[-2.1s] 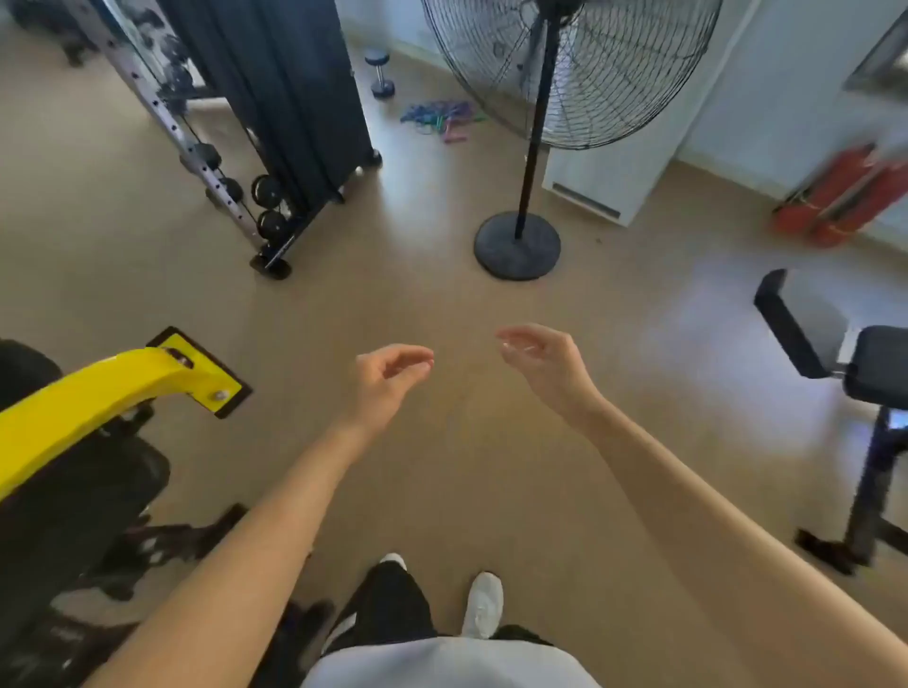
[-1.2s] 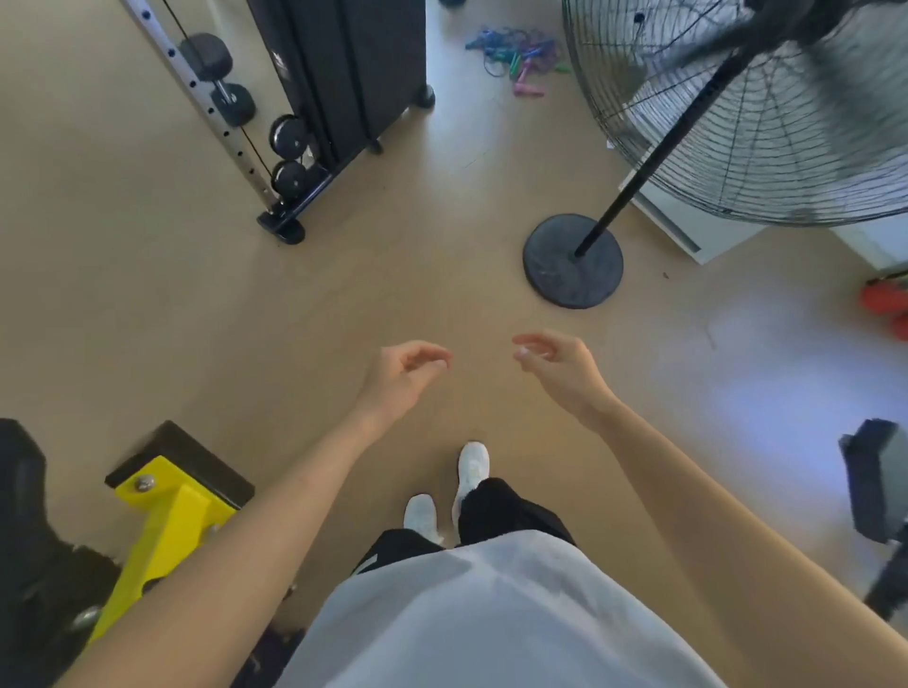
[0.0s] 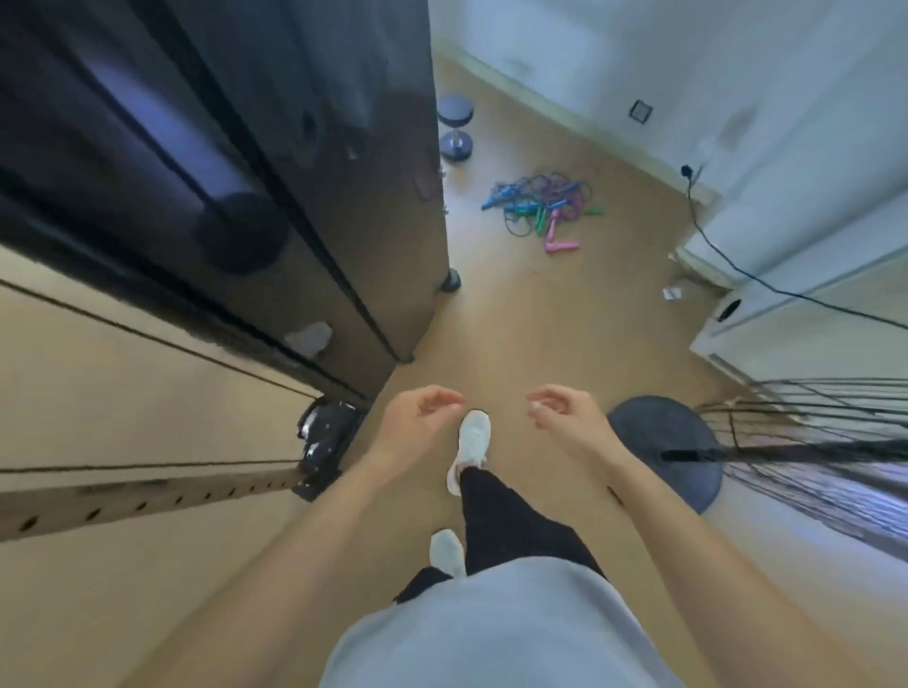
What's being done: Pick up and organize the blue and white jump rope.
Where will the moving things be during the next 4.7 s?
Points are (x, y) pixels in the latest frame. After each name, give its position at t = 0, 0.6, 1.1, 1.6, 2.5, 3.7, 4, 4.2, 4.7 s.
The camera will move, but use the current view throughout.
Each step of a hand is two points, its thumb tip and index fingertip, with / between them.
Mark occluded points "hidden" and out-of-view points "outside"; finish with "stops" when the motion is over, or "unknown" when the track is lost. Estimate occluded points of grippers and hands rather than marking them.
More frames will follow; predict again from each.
blue and white jump rope with blue handles: (505, 199) (505, 199) (505, 199) (505, 199) (505, 197) (526, 203) (534, 193) (544, 174) (573, 144)
left hand: (457, 408)/(464, 404) (554, 151)/(559, 155) (616, 47)/(621, 53) outside (517, 176)/(522, 185) (544, 186)/(540, 185) (553, 171)/(554, 182) (555, 150)/(549, 160) (572, 119)/(571, 123)
right hand: (533, 407)/(524, 402) (609, 189)/(604, 185) (657, 66)/(654, 66) (662, 26)/(661, 23) (507, 182)/(510, 189) (524, 194)/(520, 193) (542, 175)/(540, 178) (559, 155)/(554, 160) (593, 114)/(586, 116)

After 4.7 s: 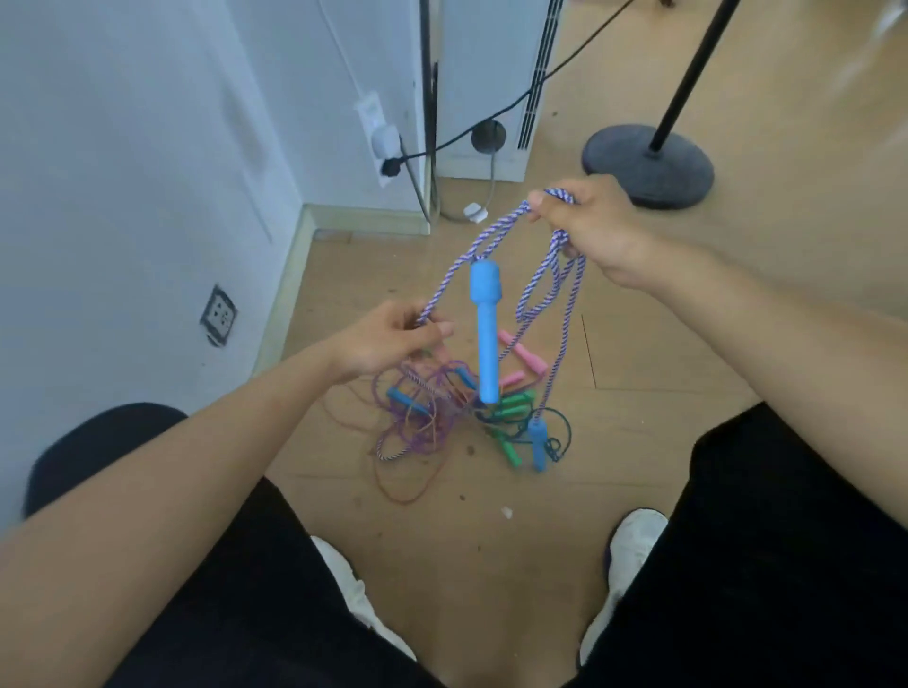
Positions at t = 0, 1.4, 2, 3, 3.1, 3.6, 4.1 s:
blue and white jump rope with blue handles: (518, 291) (522, 261) (519, 261) (491, 271) (479, 263) (458, 274) (432, 240)
left hand: (447, 329)/(445, 337) (438, 254)/(456, 235) (477, 252)/(474, 263) (403, 153)/(409, 159) (453, 203)/(445, 202) (454, 210)/(454, 219) (359, 143)/(346, 169)
right hand: (529, 193)/(526, 220) (536, 176)/(519, 192) (520, 200)/(496, 177) (497, 220)/(485, 240) (487, 221)/(472, 229) (499, 264)/(481, 239) (542, 282)/(546, 287)

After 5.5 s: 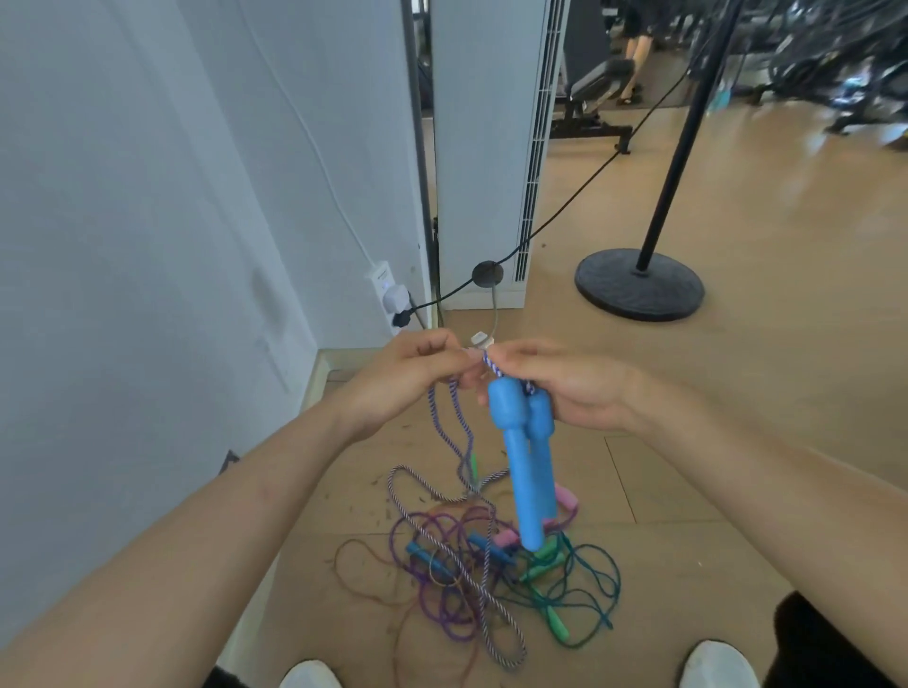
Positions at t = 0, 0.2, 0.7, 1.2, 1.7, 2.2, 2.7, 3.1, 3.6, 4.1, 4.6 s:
blue and white jump rope with blue handles: (511, 433) (515, 443) (489, 440) (482, 406) (498, 368) (539, 328) (524, 347) (537, 355) (509, 410) (492, 434) (524, 385)
left hand: (482, 354)/(460, 382) (480, 357)/(456, 379) (459, 338)/(444, 348) (432, 336)/(420, 343) (424, 353)/(426, 349) (481, 362)/(489, 369) (509, 376)/(508, 386) (492, 399)/(487, 407) (497, 371)/(485, 393) (470, 357)/(469, 364) (463, 372)/(472, 371)
right hand: (486, 355)/(463, 380) (488, 423)/(475, 402) (484, 430)/(454, 408) (503, 433)/(492, 423) (514, 385)/(539, 392) (546, 333)/(514, 338) (539, 366)/(527, 371) (540, 367)/(550, 367) (518, 454)/(555, 415) (515, 463)/(493, 361) (535, 432)/(530, 362)

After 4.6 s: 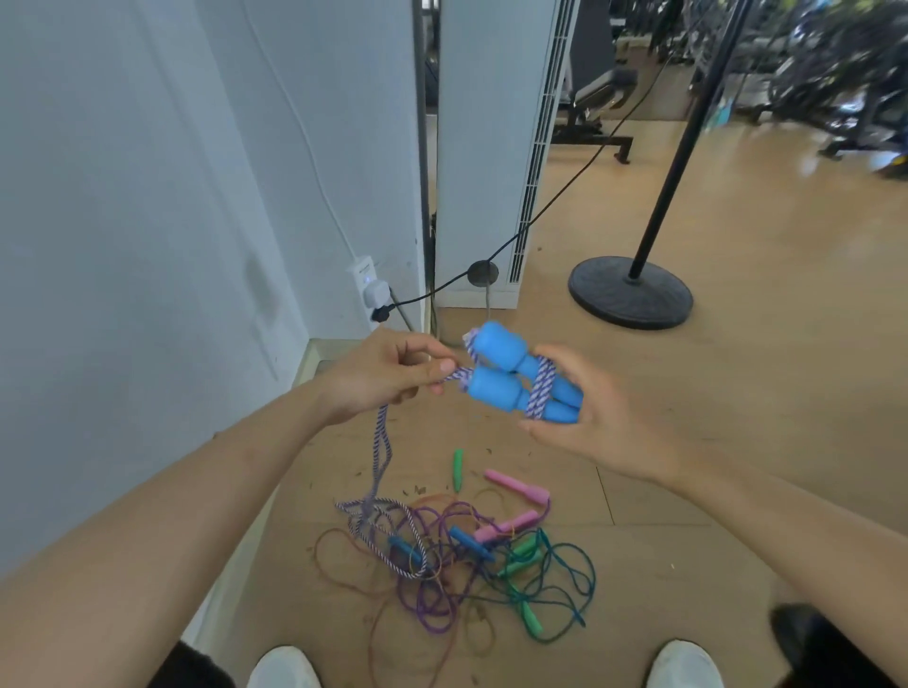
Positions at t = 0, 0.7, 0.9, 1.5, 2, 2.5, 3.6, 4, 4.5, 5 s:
blue and white jump rope with blue handles: (511, 380) (523, 392) (498, 434) (473, 456) (542, 350) (480, 446) (554, 332) (509, 400) (486, 447) (507, 422)
left hand: (452, 365)/(461, 364) (502, 440)/(481, 435) (504, 416)/(488, 415) (459, 386)/(454, 377) (448, 415)/(441, 424) (486, 387)/(462, 397) (436, 379)/(453, 372) (486, 393)/(476, 399) (465, 367)/(469, 351) (485, 458)/(519, 393)
right hand: (519, 425)/(518, 357) (539, 417)/(535, 365) (515, 466)/(500, 412) (491, 482)/(461, 416) (539, 370)/(554, 348) (490, 495)/(491, 441) (563, 334)/(565, 318) (508, 432)/(513, 375) (484, 433)/(544, 441) (512, 384)/(513, 394)

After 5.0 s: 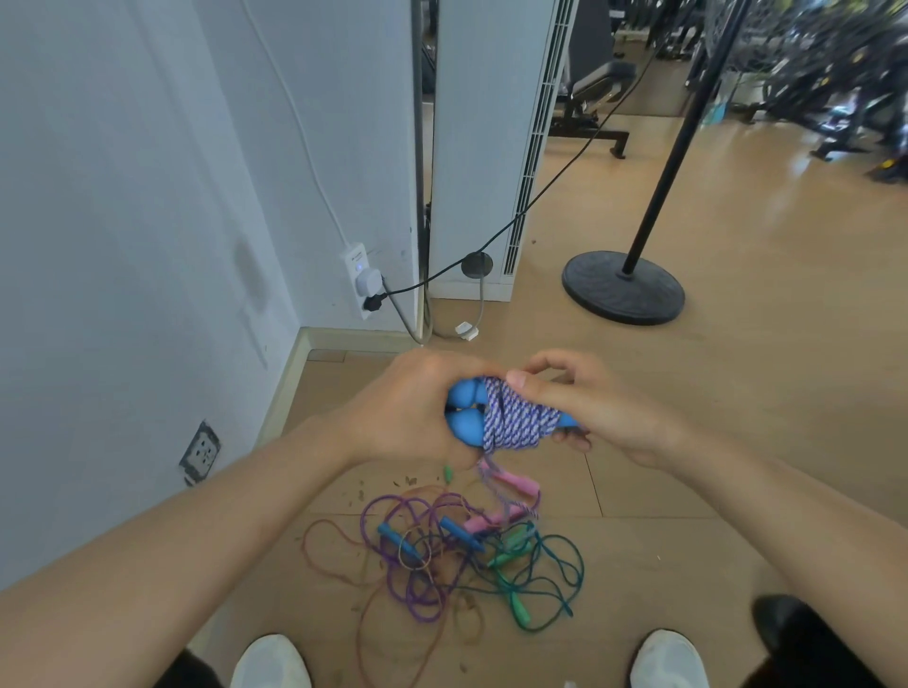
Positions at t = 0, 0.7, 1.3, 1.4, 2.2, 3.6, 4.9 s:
blue and white jump rope with blue handles: (504, 413) (440, 334) (511, 451) (516, 458) (448, 301) (488, 460) (428, 324)
left hand: (481, 449)/(516, 384) (434, 376)/(428, 328) (453, 472)/(501, 422) (460, 472)/(513, 429) (454, 332)/(460, 328) (446, 493)/(491, 447) (439, 342)/(422, 324)
right hand: (510, 374)/(510, 385) (495, 438)/(504, 443) (545, 369)/(552, 360) (552, 363)/(558, 357) (551, 367)/(540, 365) (560, 319)/(555, 325) (494, 417)/(494, 415)

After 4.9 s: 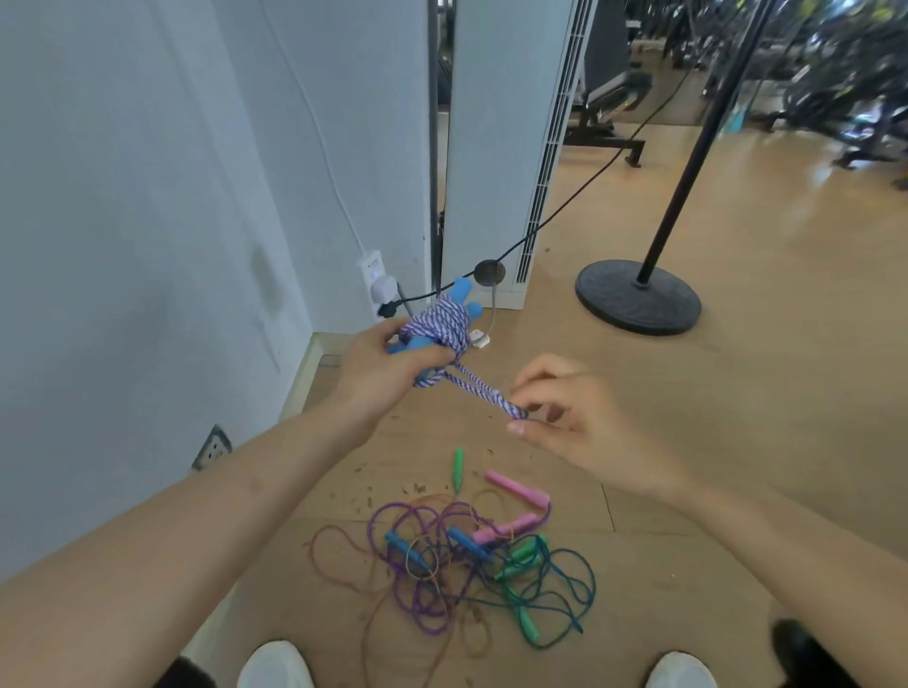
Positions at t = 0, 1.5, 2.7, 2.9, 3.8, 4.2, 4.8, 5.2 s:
blue and white jump rope with blue handles: (440, 333) (505, 402) (529, 394) (527, 396) (520, 412) (515, 407) (515, 405) (510, 415)
left hand: (450, 351)/(434, 332) (523, 402)/(521, 384) (451, 321)/(471, 357) (461, 328)/(473, 355) (460, 355)/(462, 349) (468, 344)/(459, 348) (455, 357)/(466, 344) (430, 332)/(433, 331)
right hand: (505, 428)/(505, 426) (493, 441)/(518, 359) (521, 352)/(489, 389) (525, 362)/(489, 388) (513, 371)/(479, 391) (508, 372)/(485, 382) (509, 372)/(484, 379) (497, 395)/(485, 390)

